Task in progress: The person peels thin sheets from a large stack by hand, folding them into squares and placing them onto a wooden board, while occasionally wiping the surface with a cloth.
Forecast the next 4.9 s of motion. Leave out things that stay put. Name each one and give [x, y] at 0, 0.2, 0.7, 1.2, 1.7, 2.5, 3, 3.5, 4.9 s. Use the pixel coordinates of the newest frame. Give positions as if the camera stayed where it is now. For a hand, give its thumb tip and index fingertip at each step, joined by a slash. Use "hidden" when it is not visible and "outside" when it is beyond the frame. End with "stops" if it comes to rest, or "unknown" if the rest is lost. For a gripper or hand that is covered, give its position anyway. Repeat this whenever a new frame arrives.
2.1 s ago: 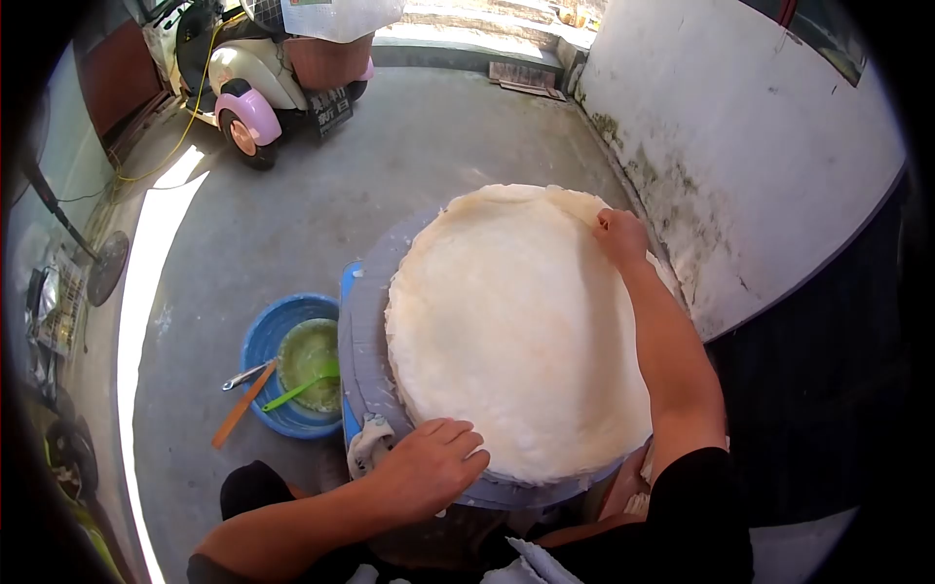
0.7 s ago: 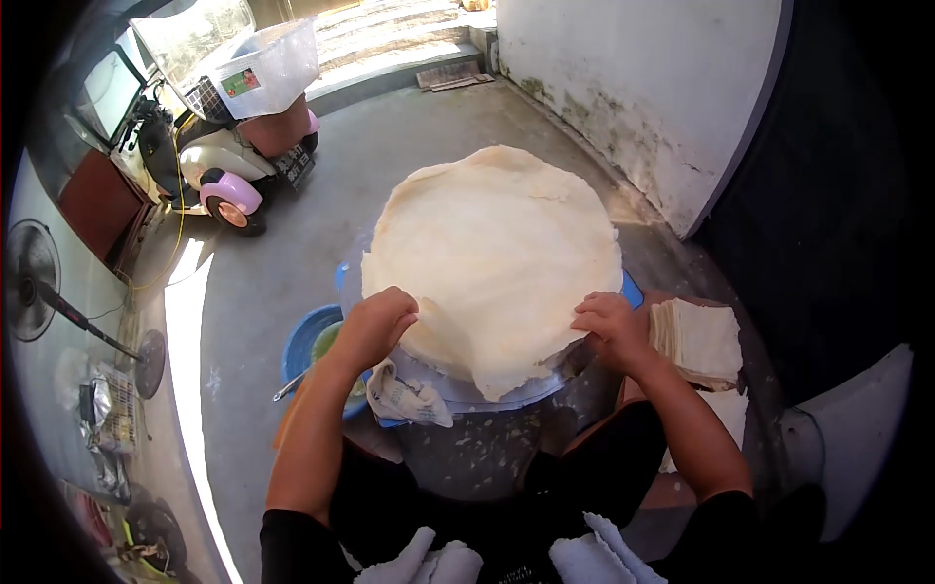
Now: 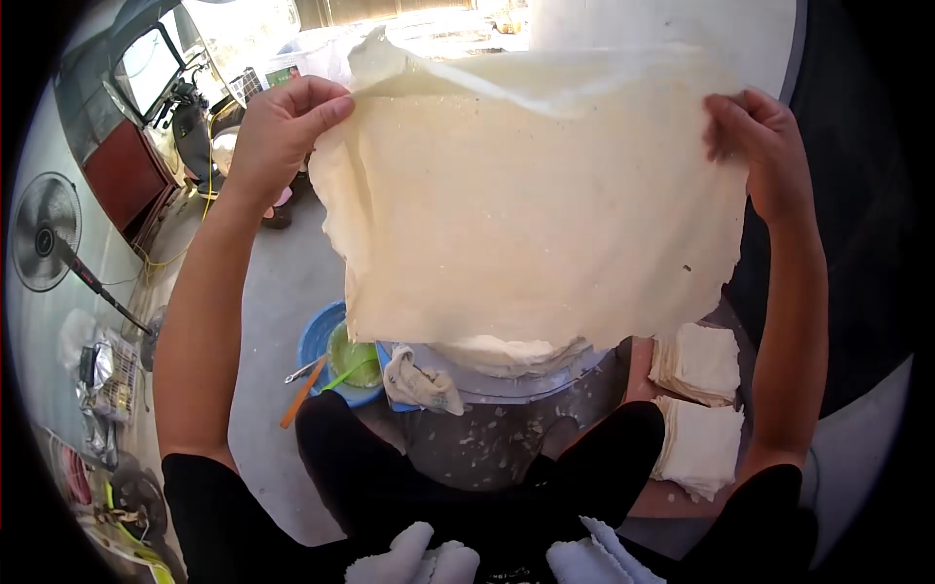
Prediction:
thin cream dough sheet: [533, 212] [535, 182] [521, 120] [498, 285] [503, 256] [490, 260] [486, 255] [456, 156] [492, 272]
left hand: [348, 102]/[348, 104] [373, 66]/[368, 70] [339, 102]/[332, 75] [388, 369]/[395, 357] [423, 244]/[417, 229] [388, 290]/[387, 291] [375, 262]/[371, 258] [446, 296]/[459, 308] [541, 365]/[544, 342]
right hand: [712, 95]/[707, 112] [672, 47]/[673, 62] [706, 116]/[701, 110] [642, 347]/[624, 338] [602, 256]/[606, 244] [506, 258]/[517, 233] [407, 278]/[412, 275] [571, 47]/[557, 52] [502, 311]/[513, 310]

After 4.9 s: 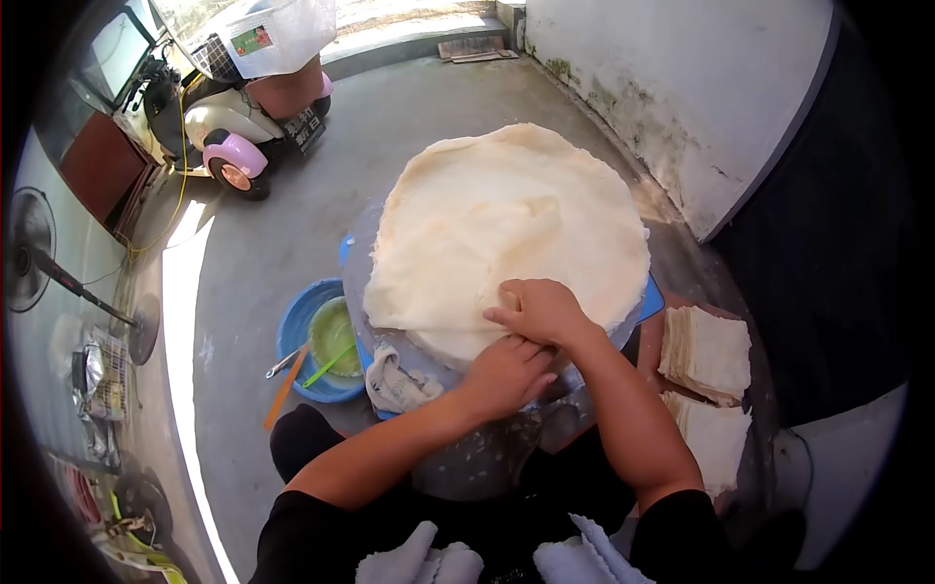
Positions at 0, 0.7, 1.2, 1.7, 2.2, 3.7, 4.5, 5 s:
thin cream dough sheet: [489, 263] [472, 264] [477, 273] [479, 264] [522, 265] [510, 275] [780, 300] [723, 350]
left hand: [547, 379]/[552, 351] [524, 351]/[516, 313] [399, 325]/[408, 324] [376, 307]/[374, 302] [552, 296]/[548, 279] [468, 299]/[457, 257] [432, 305]/[442, 287] [431, 301]/[441, 289]
right hand: [501, 312]/[515, 308] [514, 270]/[534, 233] [470, 315]/[492, 264] [458, 367]/[476, 315] [459, 365]/[463, 335] [547, 285]/[558, 278] [779, 297]/[778, 288] [708, 363]/[707, 357]

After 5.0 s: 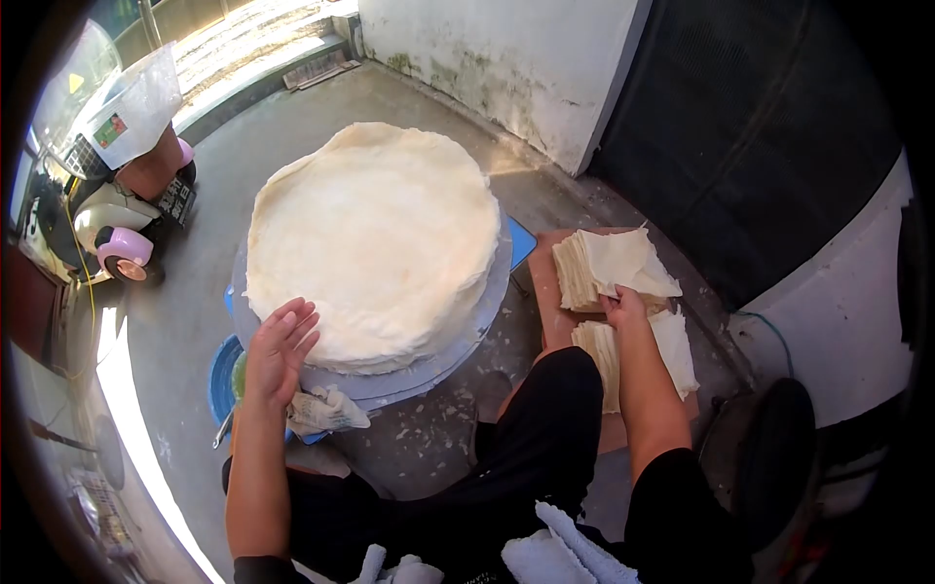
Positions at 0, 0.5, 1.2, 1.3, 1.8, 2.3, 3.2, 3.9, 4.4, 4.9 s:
thin cream dough sheet: [374, 241] [374, 241] [374, 241] [374, 241] [374, 241] [374, 248] [349, 250] [317, 254] [320, 271] [352, 275]
left hand: [289, 314]/[300, 302] [294, 318]/[304, 306] [349, 360]/[347, 337] [354, 362]/[350, 339] [353, 378]/[349, 359] [344, 381]/[343, 375] [343, 384]/[341, 383] [320, 363]/[316, 342] [273, 322]/[255, 290] [280, 259]/[274, 233]
right hand: [614, 281]/[612, 276] [623, 288]/[621, 286] [588, 227]/[594, 218] [540, 190]/[543, 181] [454, 149]/[452, 142] [457, 155]/[460, 147] [409, 175]/[411, 169] [299, 255]/[298, 254] [331, 318]/[328, 311] [386, 237]/[387, 237]

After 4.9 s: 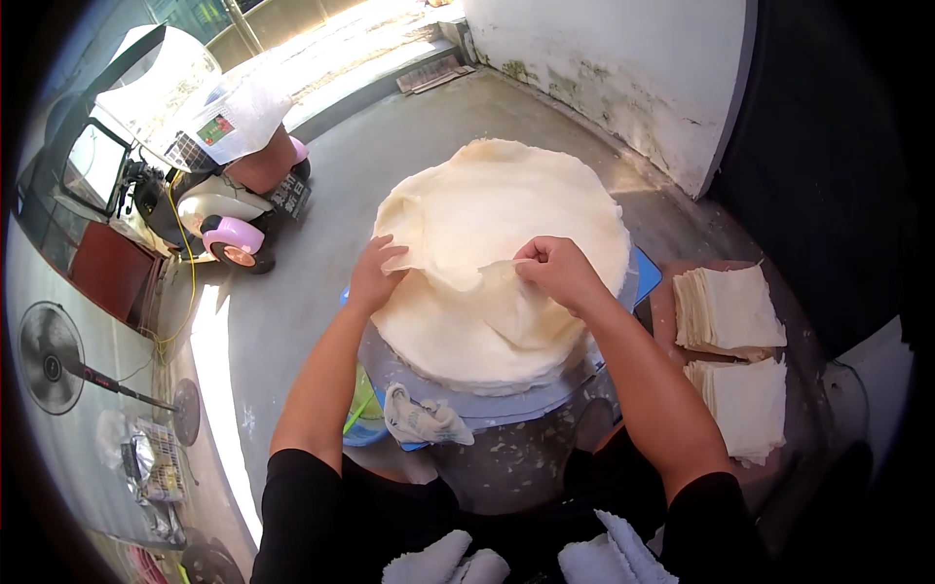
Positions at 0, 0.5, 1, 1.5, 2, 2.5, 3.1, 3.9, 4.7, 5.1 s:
thin cream dough sheet: [475, 292] [464, 305] [438, 303] [359, 258] [376, 189] [469, 279] [474, 264] [482, 259] [458, 278] [455, 286]
left hand: [403, 272]/[398, 246] [354, 261]/[355, 252] [247, 283]/[249, 277] [136, 211]/[142, 206] [202, 77]/[202, 86] [359, 387]/[358, 378] [369, 287]/[368, 277] [503, 347]/[498, 315] [564, 351]/[557, 322] [521, 349]/[507, 323]
right hand: [519, 267]/[519, 266] [531, 300]/[529, 293] [555, 280]/[554, 269] [549, 98]/[537, 104] outside [647, 258]/[638, 257] [605, 215]/[608, 222] [622, 253]/[633, 258] [465, 303]/[459, 288] [491, 271]/[493, 234]

